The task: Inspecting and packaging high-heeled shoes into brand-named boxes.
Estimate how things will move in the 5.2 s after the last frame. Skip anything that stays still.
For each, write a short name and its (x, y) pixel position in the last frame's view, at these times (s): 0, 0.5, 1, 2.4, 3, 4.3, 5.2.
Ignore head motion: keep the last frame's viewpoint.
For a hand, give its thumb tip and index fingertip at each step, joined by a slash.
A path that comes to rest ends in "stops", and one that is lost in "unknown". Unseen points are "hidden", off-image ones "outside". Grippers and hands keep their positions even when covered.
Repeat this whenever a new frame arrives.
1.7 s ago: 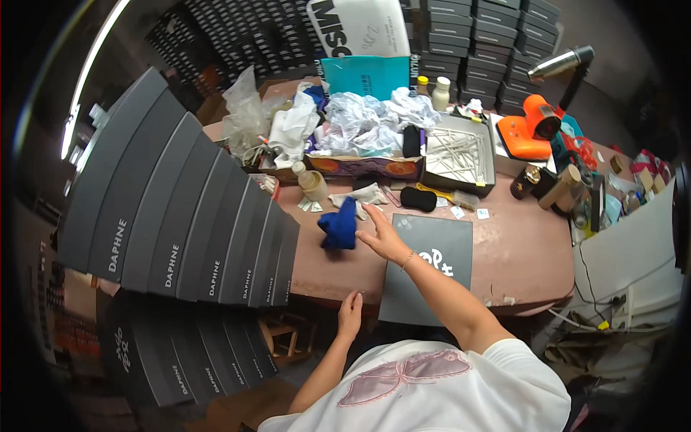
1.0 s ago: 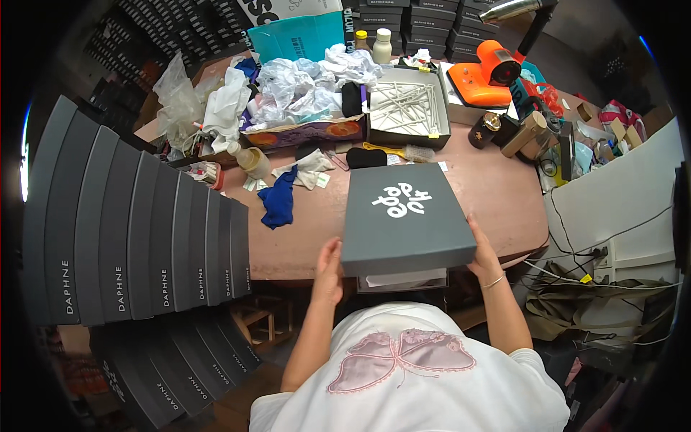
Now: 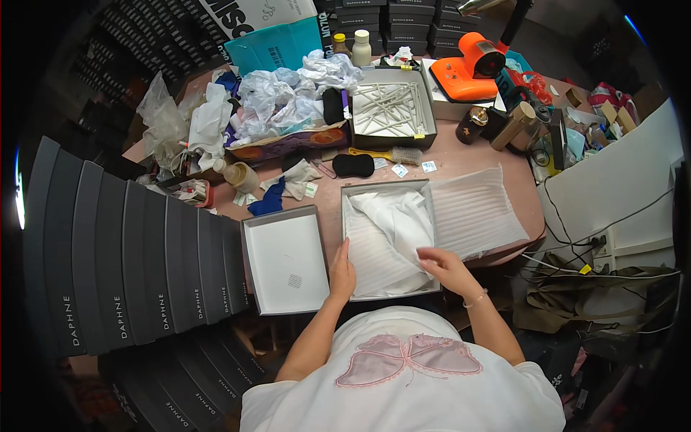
white dust bag: (397, 225) (382, 202) (338, 238) (343, 216) (220, 189) (253, 252) (253, 252)
champagne satin high-heeled shoe: hidden hidden hidden hidden (365, 242) (319, 237) (333, 272)
left hand: (348, 262)/(347, 239) (344, 262)/(329, 243) (311, 263)/(334, 245) (297, 266)/(285, 232) (156, 212)/(168, 190) (288, 229)/(328, 221) (305, 270)/(327, 260)
right hand: (422, 264)/(420, 252) (395, 200)/(386, 187) (372, 314)/(360, 300) (374, 271)/(373, 233) (404, 281)/(402, 249) (389, 205)/(396, 201) (367, 253)/(362, 244)

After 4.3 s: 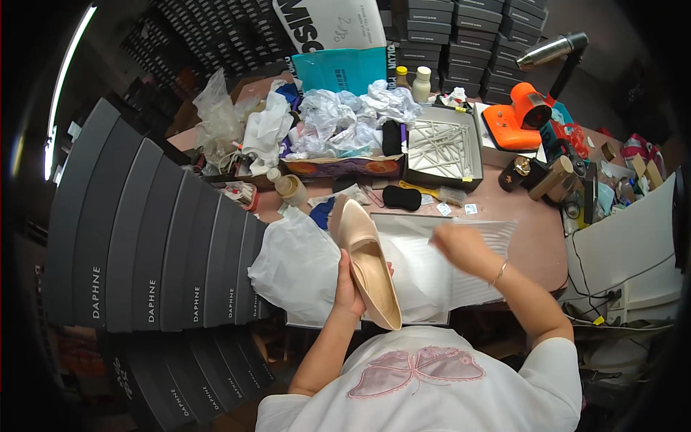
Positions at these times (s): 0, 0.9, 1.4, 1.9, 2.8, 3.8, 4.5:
champagne satin high-heeled shoe: (365, 262) (369, 297) (371, 297) (380, 307) (372, 287) (386, 315) (390, 308)
crumpled white paper wad: hidden (419, 250) (425, 269) stops
white toe insert: hidden hidden (374, 286) (387, 278) (412, 263) (432, 256) (432, 256)
left hand: (337, 251)/(374, 249) (344, 291)/(364, 284) (353, 293)/(369, 288) (361, 297)/(380, 293) (352, 286)/(361, 274) (386, 339)/(373, 276) (357, 264)/(367, 263)
right hand: (434, 243)/(440, 239) (406, 284)/(402, 275) (390, 304)/(393, 299) (380, 297)/(381, 291) (407, 273)/(408, 256) (416, 306)/(390, 284) (374, 302)/(371, 299)

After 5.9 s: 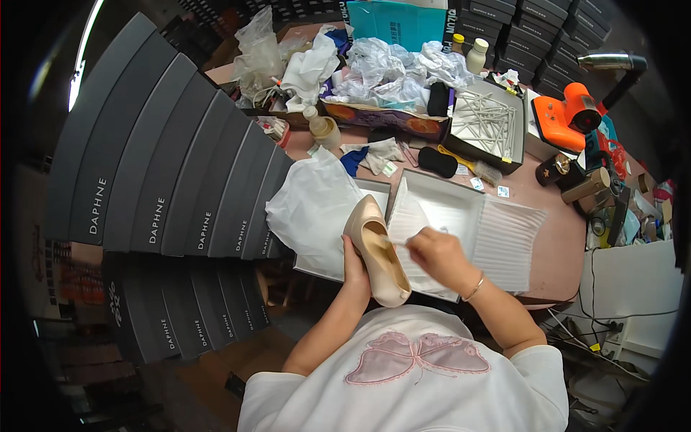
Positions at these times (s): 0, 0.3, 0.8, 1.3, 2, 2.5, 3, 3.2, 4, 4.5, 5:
ribbed white foam sheet: (488, 242) (488, 242) (488, 242) (488, 242) (488, 242) (488, 242) (488, 242) (483, 243) (345, 215) (356, 205) (356, 205)
champagne satin high-heeled shoe: (378, 249) (382, 264) (378, 269) (392, 276) (392, 268) (386, 266) (339, 227) (333, 233) (294, 246) (351, 213) (352, 211)
white dust bag: hidden hidden hidden hidden hidden hidden hidden hidden (410, 260) (413, 242) (472, 233)
crumpled white paper wad: (446, 239) (446, 239) (447, 232) (442, 242) (391, 248) (389, 243) hidden hidden hidden hidden hidden
white toe insert: (402, 244) (388, 240) hidden hidden hidden hidden hidden hidden hidden hidden hidden
left hand: (344, 234)/(376, 229) (354, 239)/(381, 236) (355, 249)/(388, 247) (362, 248)/(393, 246) (366, 243)/(396, 241) (360, 241)/(401, 248) (315, 203)/(351, 212) (310, 210)/(345, 219) (261, 225)/(318, 235) (362, 213)/(334, 182) (380, 216)/(392, 207)
right hand: (412, 251)/(412, 247) (383, 261)/(384, 259) (447, 233)/(450, 231) (386, 237)/(380, 217) (390, 261)/(396, 248) (390, 248)/(397, 208) (458, 260)/(478, 239) (476, 269)/(478, 276) (305, 259)/(298, 249) (417, 263)/(429, 243) (438, 261)/(434, 243)

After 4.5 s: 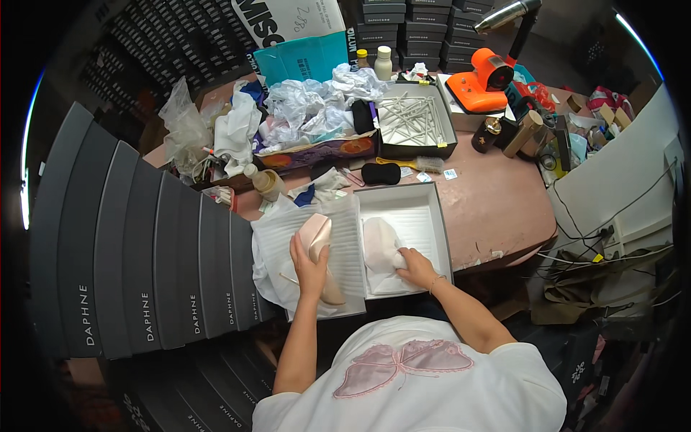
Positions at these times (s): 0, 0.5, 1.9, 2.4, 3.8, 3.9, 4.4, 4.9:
white dust bag: (384, 254) (430, 219) (400, 219) (407, 230) (436, 251) (446, 248) (411, 164) (352, 203)
champagne satin high-heeled shoe: hidden hidden hidden hidden hidden hidden (418, 241) (401, 253)
left hand: (328, 249)/(291, 232) (345, 244)/(352, 232) (360, 250)/(361, 234) (357, 254)/(345, 234) (388, 243)/(391, 229) (402, 249)/(414, 235) (266, 162)/(263, 141) (292, 241)/(293, 227)
right hand: (398, 272)/(399, 249) (414, 259)/(403, 244) (393, 236)/(394, 227) (402, 209)/(406, 212) (458, 262)/(457, 263) (451, 270)/(450, 271) (458, 232)/(455, 212) (391, 268)/(388, 267)

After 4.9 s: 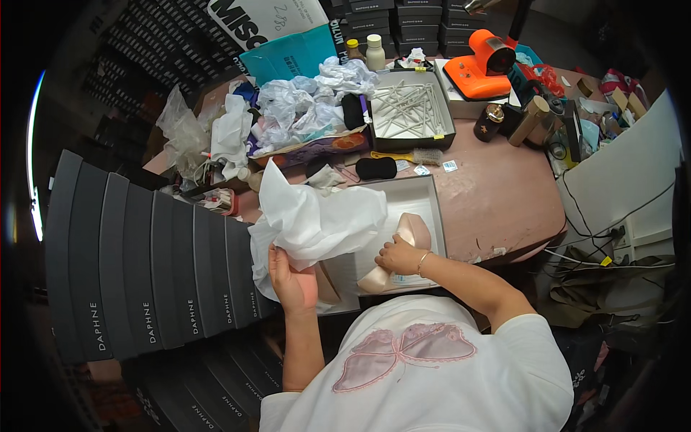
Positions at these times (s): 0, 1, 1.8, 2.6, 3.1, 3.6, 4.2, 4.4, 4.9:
white dust bag: (316, 219) (398, 213) stops
champagne satin high-heeled shoe: (399, 251) (360, 243) (361, 257) (367, 270) (343, 255) (376, 250) (373, 284) (398, 286) (358, 265)
white toe insert: hidden hidden hidden hidden (402, 230) (397, 234) (388, 239) stops
left hand: (278, 246)/(279, 233) (342, 241)/(369, 232) (329, 252)/(356, 238) (345, 263)/(368, 254) (316, 260)/(337, 246) (354, 279)/(317, 229) (380, 302)/(361, 270) (392, 305)/(372, 275) (330, 220)/(330, 224)
right hand: (389, 265)/(386, 264) (405, 254)/(396, 240) (359, 246)/(354, 241) (368, 264)/(369, 257) (388, 246)/(388, 229) (375, 244)/(360, 212) (404, 289)/(376, 277) (424, 281)/(386, 243) (388, 308)/(373, 265)

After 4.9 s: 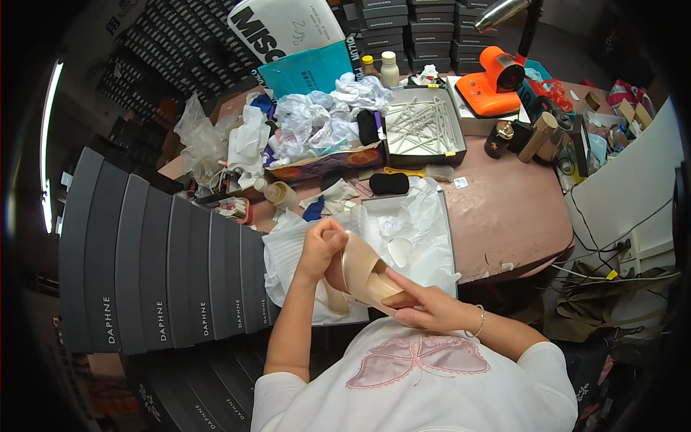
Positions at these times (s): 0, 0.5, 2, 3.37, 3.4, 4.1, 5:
champagne satin high-heeled shoe: (369, 276) (378, 299) (363, 288) (369, 285) (371, 282) (366, 291) (379, 273)
crumpled white paper wad: (389, 226) (389, 226) (389, 226) (365, 273) (365, 270) (356, 277) hidden
white toe insert: (399, 252) (399, 252) (355, 267) hidden hidden hidden hidden
small white tissue wad: hidden hidden hidden hidden hidden (404, 222) (423, 238)
left hand: (344, 233)/(343, 237) (350, 238)/(362, 251) (328, 278)/(358, 268) (357, 279)/(366, 272) (364, 279)/(365, 271) (353, 286)/(374, 282) (355, 267)/(380, 262)
right hand: (397, 318)/(383, 277) (370, 306)/(370, 292) (364, 282)/(354, 271) (375, 273)/(368, 260) (375, 270)/(366, 256) (403, 238)/(401, 221) (425, 243)/(428, 231)

